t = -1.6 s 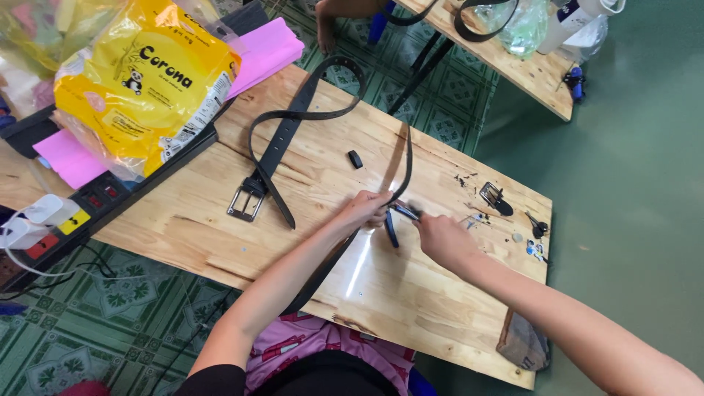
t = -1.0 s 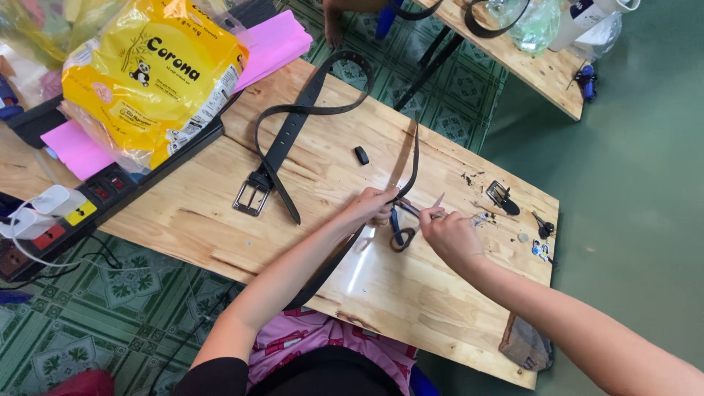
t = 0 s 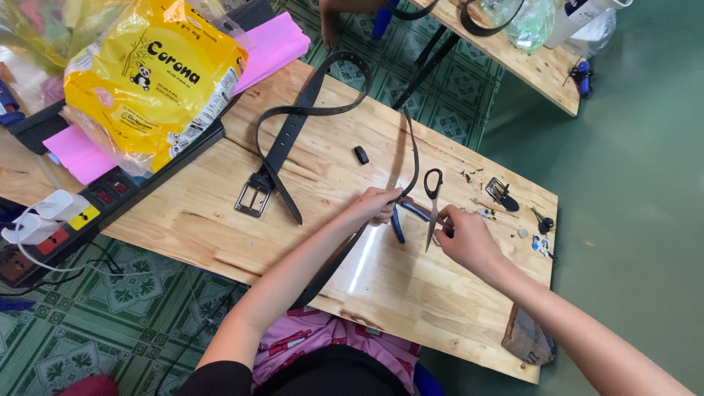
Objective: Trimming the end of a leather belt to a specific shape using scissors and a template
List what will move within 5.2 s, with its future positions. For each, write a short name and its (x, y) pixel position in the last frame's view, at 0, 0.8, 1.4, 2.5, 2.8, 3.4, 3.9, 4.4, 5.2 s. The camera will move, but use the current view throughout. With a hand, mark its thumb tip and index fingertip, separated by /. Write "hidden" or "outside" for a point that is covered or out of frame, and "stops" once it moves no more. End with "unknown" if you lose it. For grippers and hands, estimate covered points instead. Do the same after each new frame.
large black-handled scissors: (435, 213) (434, 208) (436, 210) (440, 227) (451, 218) (437, 225) (434, 227) (428, 229) (421, 234)
left hand: (403, 189)/(399, 205) (400, 186)/(395, 203) (404, 187)/(398, 204) (398, 174)/(399, 195) (399, 190)/(399, 192) (397, 198)/(402, 191) (395, 191)/(408, 184) (412, 206)/(410, 189) (406, 200)/(405, 187)
right hand: (439, 235)/(440, 222) (443, 218)/(436, 207) (442, 217)/(441, 212) (441, 226)/(441, 236) (452, 222)/(449, 220) (442, 230)/(435, 224) (437, 232)/(430, 225) (432, 233)/(426, 228) (424, 236)/(418, 232)

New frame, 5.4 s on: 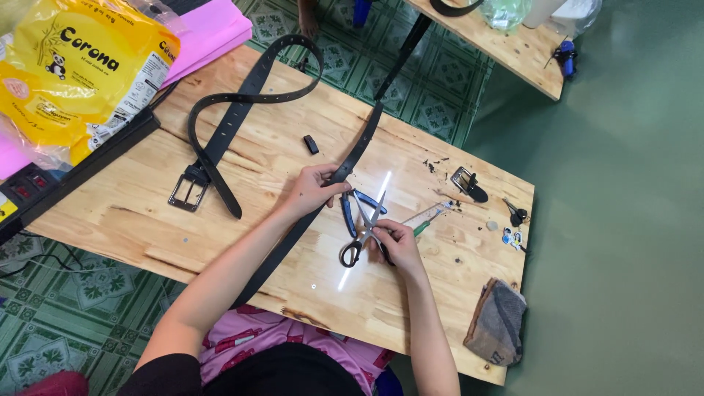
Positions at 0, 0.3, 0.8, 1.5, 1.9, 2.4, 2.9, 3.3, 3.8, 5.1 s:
large black-handled scissors: (368, 229) (374, 225) (367, 230) (367, 227) (368, 227) (368, 230) (367, 230) (370, 227) (384, 209) (394, 218)
left hand: (348, 190)/(349, 178) (349, 191)/(352, 180) (352, 196)/(351, 180) (347, 193)/(348, 177) (349, 194)/(350, 177) (350, 194)/(350, 177) (350, 193)/(350, 177) (351, 193)/(350, 178) (350, 187)/(350, 177) (360, 211)/(362, 195)
right hand: (373, 230)/(367, 225) (379, 228)/(372, 222) (370, 232)/(364, 227) (372, 228)/(370, 223) (372, 227)/(370, 223) (371, 228)/(368, 222) (368, 238)/(368, 219) (378, 240)/(375, 214) (394, 220)/(392, 203) (400, 212)/(388, 230)

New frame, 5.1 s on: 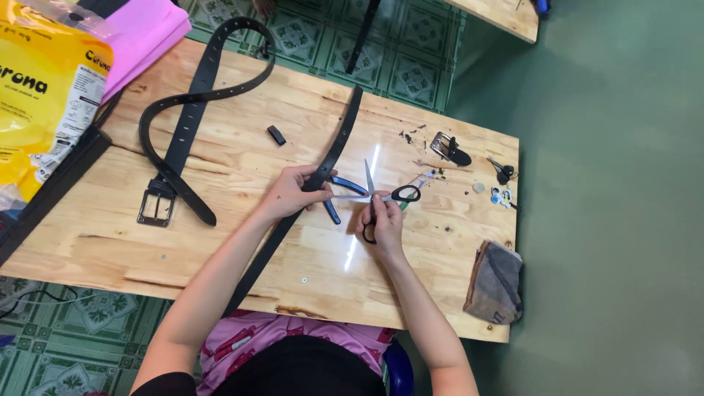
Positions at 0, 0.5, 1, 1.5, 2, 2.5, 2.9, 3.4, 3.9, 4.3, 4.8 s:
black leather strap without buckle: (305, 198) (308, 201) (307, 201) (305, 200) (304, 199) (306, 198) (318, 212) (316, 213) (305, 208) stops
large black-handled scissors: (373, 198) (377, 201) (378, 202) (377, 203) (376, 199) (383, 195) (368, 199) (364, 201) (354, 197) (353, 211) (355, 206)
left hand: (335, 198)/(335, 180) (337, 204)/(339, 186) (337, 204)/(337, 192) (336, 202)/(335, 192) (335, 199)/(335, 188) (336, 192)/(337, 180) (354, 216)/(352, 197) (350, 216)/(350, 203) (339, 206)/(338, 195) (338, 220)/(344, 201) (339, 213)/(345, 193)
right hand: (378, 191)/(369, 212) (380, 195)/(369, 197) (377, 197)/(369, 202) (370, 201)/(363, 199) (377, 199)/(369, 195) (382, 195)/(379, 187) (367, 200)/(365, 192) (367, 203)/(366, 195) (391, 205)/(364, 195) (359, 219)/(347, 212) (384, 205)/(357, 206)

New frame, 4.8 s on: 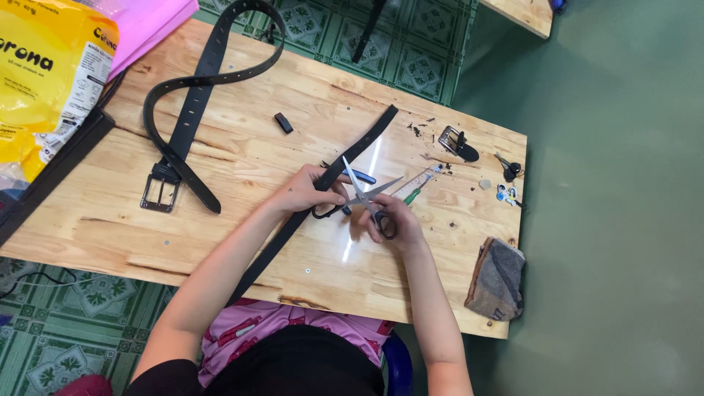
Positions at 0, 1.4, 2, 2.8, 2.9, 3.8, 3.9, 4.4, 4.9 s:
black leather strap without buckle: (311, 198) (322, 202) (314, 201) (311, 204) (311, 202) (309, 204) (308, 204) (308, 211) (300, 189)
large black-handled scissors: (362, 198) (406, 190) (394, 194) (385, 224) (383, 222) (375, 208) (374, 209) (370, 221) (368, 216)
left hand: (346, 205)/(353, 185) (355, 194)/(356, 191) (329, 196)/(340, 195) (332, 195)/(345, 182) (334, 193)/(348, 179) (336, 189)/(348, 175) (333, 184)/(345, 176) (316, 205)/(337, 176) (322, 162)/(325, 143)
right hand: (391, 198)/(364, 198) (404, 185)/(390, 205) (392, 191)/(377, 194) (377, 225)/(383, 257) (375, 224)/(383, 248) (366, 215)/(378, 222) (367, 215)/(379, 224) (364, 229)/(377, 238) (360, 221)/(370, 232)

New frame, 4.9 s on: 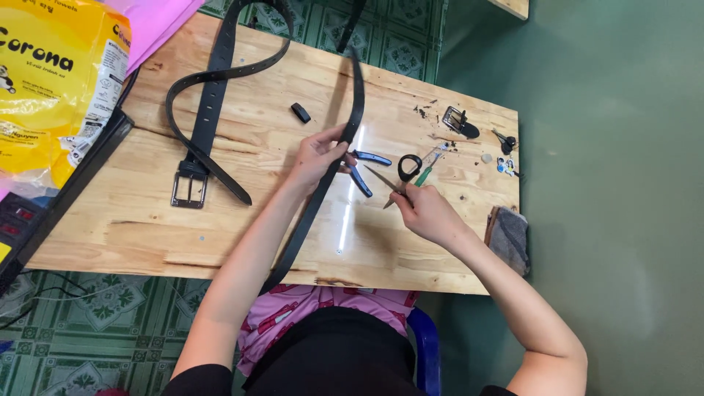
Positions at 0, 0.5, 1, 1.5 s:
black leather strap without buckle: (329, 174) (337, 187) stops
left hand: (349, 146)/(349, 128) (368, 168)/(367, 156) stops
right hand: (394, 197)/(402, 206) (396, 189)/(403, 195) (398, 189)/(405, 195) (408, 192)/(406, 187)

